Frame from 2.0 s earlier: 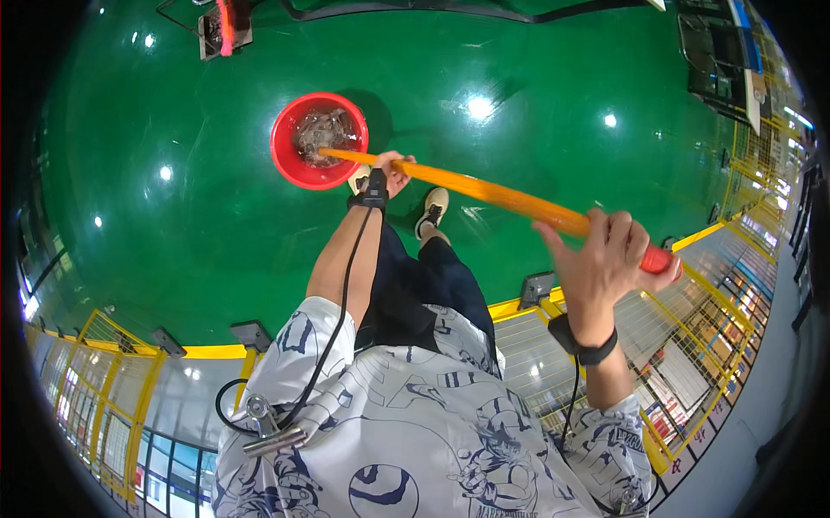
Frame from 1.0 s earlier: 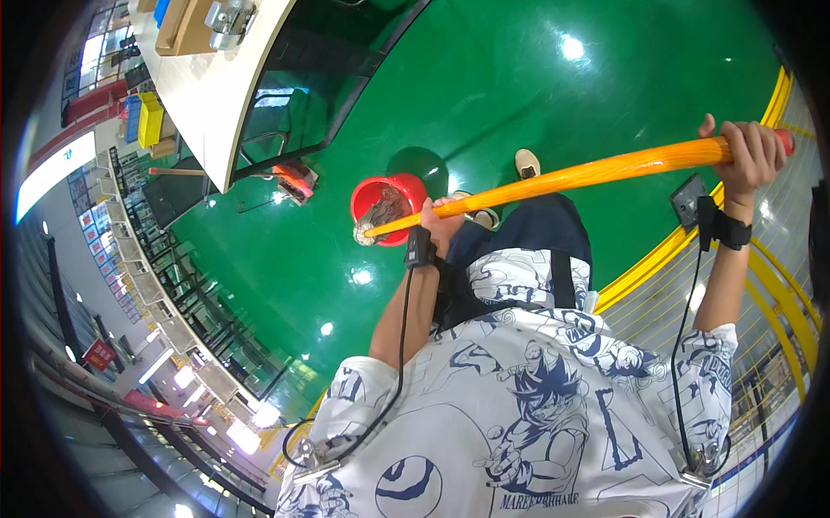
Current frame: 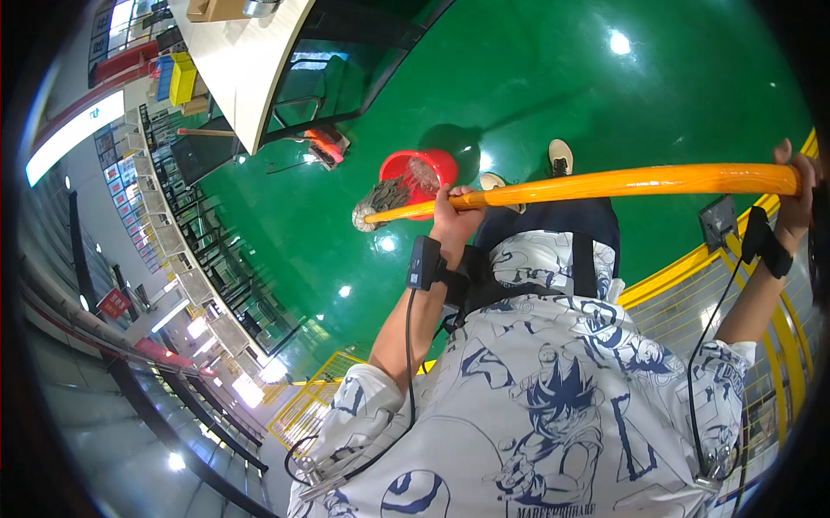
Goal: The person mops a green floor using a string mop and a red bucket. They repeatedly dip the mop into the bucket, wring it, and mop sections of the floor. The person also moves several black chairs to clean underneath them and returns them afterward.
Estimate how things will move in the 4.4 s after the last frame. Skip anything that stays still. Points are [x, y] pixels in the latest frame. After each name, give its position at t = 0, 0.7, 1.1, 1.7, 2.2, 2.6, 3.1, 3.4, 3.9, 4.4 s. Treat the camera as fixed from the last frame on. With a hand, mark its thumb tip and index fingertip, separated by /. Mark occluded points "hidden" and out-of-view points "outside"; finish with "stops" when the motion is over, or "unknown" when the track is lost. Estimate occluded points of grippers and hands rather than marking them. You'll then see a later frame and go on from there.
string mop with orange handle: [532, 193] [537, 195] [546, 179] [552, 185] [551, 184] [542, 187] [544, 171] [551, 165] [524, 166] [543, 141]
left hand: [445, 182]/[450, 194] [460, 189]/[466, 196] [460, 175]/[465, 185] [462, 176]/[465, 186] [465, 181]/[466, 192] [461, 183]/[465, 193] [473, 164]/[477, 172] [459, 160]/[464, 167] [472, 161]/[476, 166] [468, 159]/[467, 161]
right hand: [785, 140]/[793, 159] [727, 158]/[733, 174] [756, 123]/[763, 141] [769, 135]/[774, 152] [766, 123]/[773, 142] [756, 119]/[764, 138] [783, 120]/[789, 142] [767, 115]/[776, 137] [743, 98]/[754, 122] [721, 33]/[734, 57]

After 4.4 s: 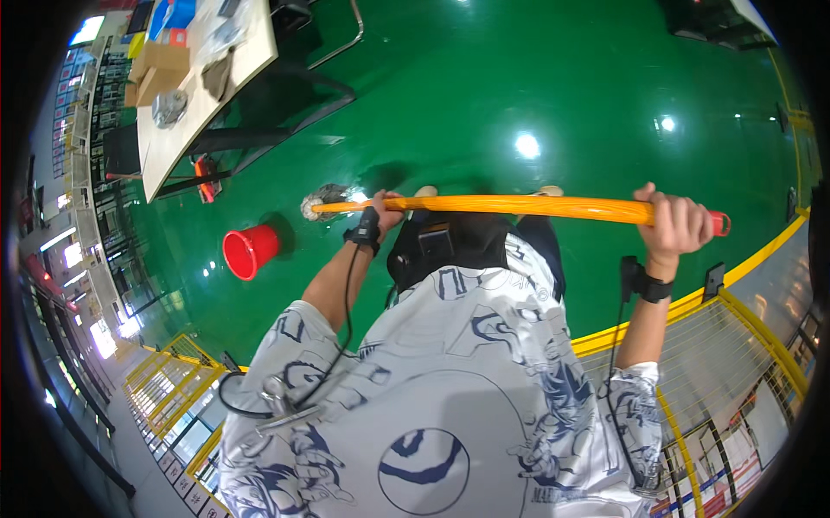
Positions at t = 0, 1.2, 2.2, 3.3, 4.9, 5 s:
string mop with orange handle: [467, 203] [728, 137] [712, 51] [627, 4] [582, 6] [628, 25]
left hand: [387, 190]/[386, 192] [658, 105]/[658, 102] [698, 57]/[695, 54] outside outside [603, 19]/[598, 10]

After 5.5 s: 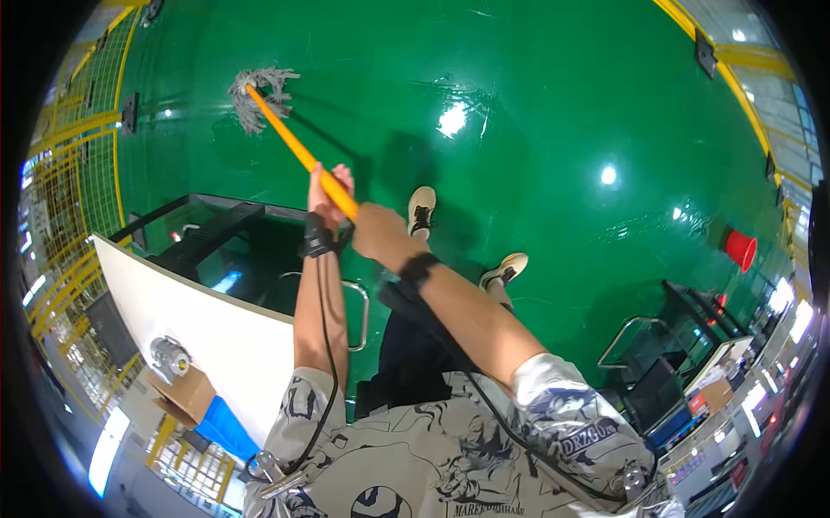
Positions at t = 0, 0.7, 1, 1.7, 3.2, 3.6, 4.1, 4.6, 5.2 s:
string mop with orange handle: [305, 158] [557, 304] [604, 317] [392, 80] [660, 296] [588, 94] [460, 105] [518, 349] [560, 340]
left hand: [316, 163]/[336, 167] [574, 333]/[570, 340] [617, 352]/[611, 362] [388, 87]/[396, 93] [664, 312]/[663, 320] [554, 64]/[542, 70] [432, 99]/[428, 101] [499, 368]/[496, 375] [552, 374]/[548, 376]
right hand: [360, 233]/[362, 226] [598, 429]/[602, 430] [617, 446]/[622, 455] [478, 181]/[478, 182] [674, 417]/[682, 421] [655, 192]/[655, 196] [529, 219]/[535, 217] [490, 468]/[496, 464] [542, 468]/[545, 477]

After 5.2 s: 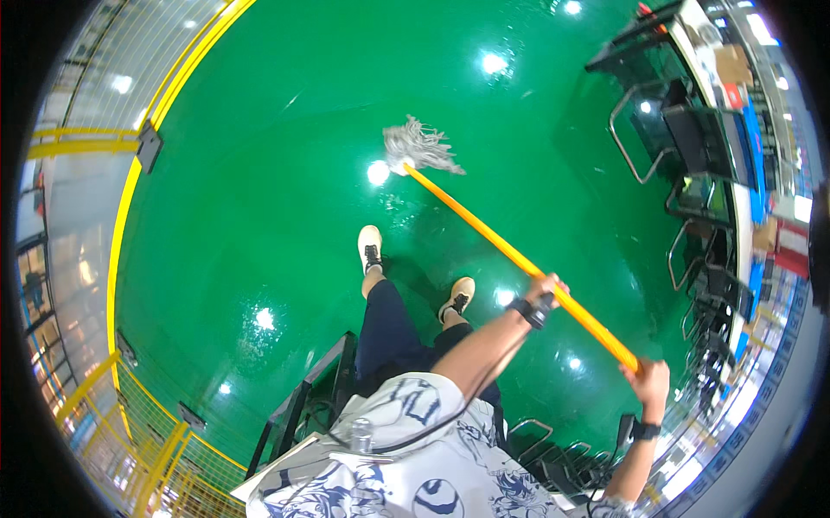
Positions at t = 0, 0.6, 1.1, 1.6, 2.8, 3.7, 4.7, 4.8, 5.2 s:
string mop with orange handle: [512, 254] [284, 192] [535, 320] [561, 331] [571, 363] [418, 400] [633, 319] [625, 313] [466, 374]
left hand: [556, 276]/[556, 280] [290, 194]/[297, 201] [551, 333]/[549, 334] [603, 349]/[602, 351] [577, 350]/[579, 351] [415, 385]/[417, 381] [657, 322]/[655, 325] [647, 311]/[647, 314] [441, 336]/[447, 336]
right hand: [618, 370]/[636, 372] [341, 275]/[353, 267] [623, 402]/[630, 396] [645, 421]/[658, 421] [653, 396]/[656, 391] [489, 434]/[493, 426] [709, 358]/[714, 358] [708, 343]/[714, 342] [555, 402]/[572, 393]

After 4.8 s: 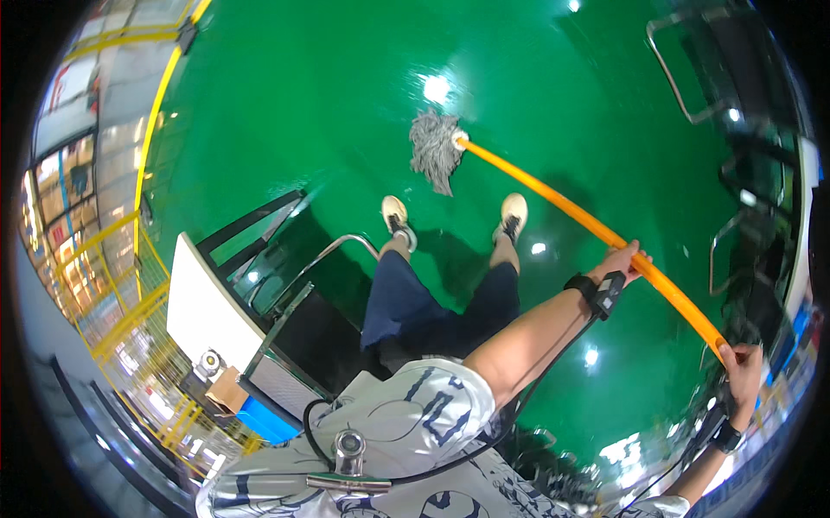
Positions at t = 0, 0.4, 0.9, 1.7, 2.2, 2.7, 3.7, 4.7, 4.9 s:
string mop with orange handle: [590, 223] [248, 167] [171, 223] [105, 287] [139, 271] [158, 275] [186, 233] [170, 187] [171, 188]
left hand: [634, 241]/[634, 248] [282, 147]/[287, 147] [202, 207]/[206, 198] [161, 193]/[158, 194] [165, 236]/[173, 237] [185, 231]/[199, 233] [438, 349]/[442, 340] [415, 399]/[415, 386] [412, 397]/[413, 385]
right hand: [724, 350]/[735, 355] [235, 191]/[243, 177] [125, 252]/[125, 248] [69, 288]/[72, 276] [105, 322]/[108, 309] [130, 339]/[129, 319] [158, 267]/[151, 248] [157, 209]/[140, 181] [163, 215]/[143, 184]

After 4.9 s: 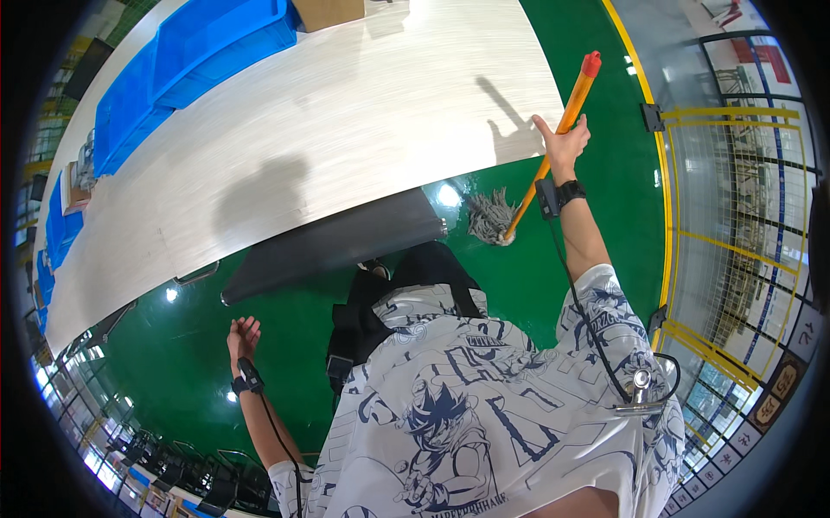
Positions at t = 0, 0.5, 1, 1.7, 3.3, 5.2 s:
string mop with orange handle: [549, 158] [541, 152] [501, 153] [493, 170] [499, 208] [486, 260]
black chair with chrome frame: [335, 246] [335, 246] [343, 224] [371, 219] [360, 404] [351, 385]
left hand: [231, 320]/[242, 318] [219, 318]/[232, 314] [226, 258]/[239, 249] [258, 274]/[282, 279] [421, 490]/[423, 477] [500, 253]/[498, 262]
right hand: [534, 121]/[584, 118] [519, 137]/[570, 137] [468, 122]/[478, 126] [470, 158]/[470, 148] [460, 165]/[474, 172] [604, 292]/[605, 283]

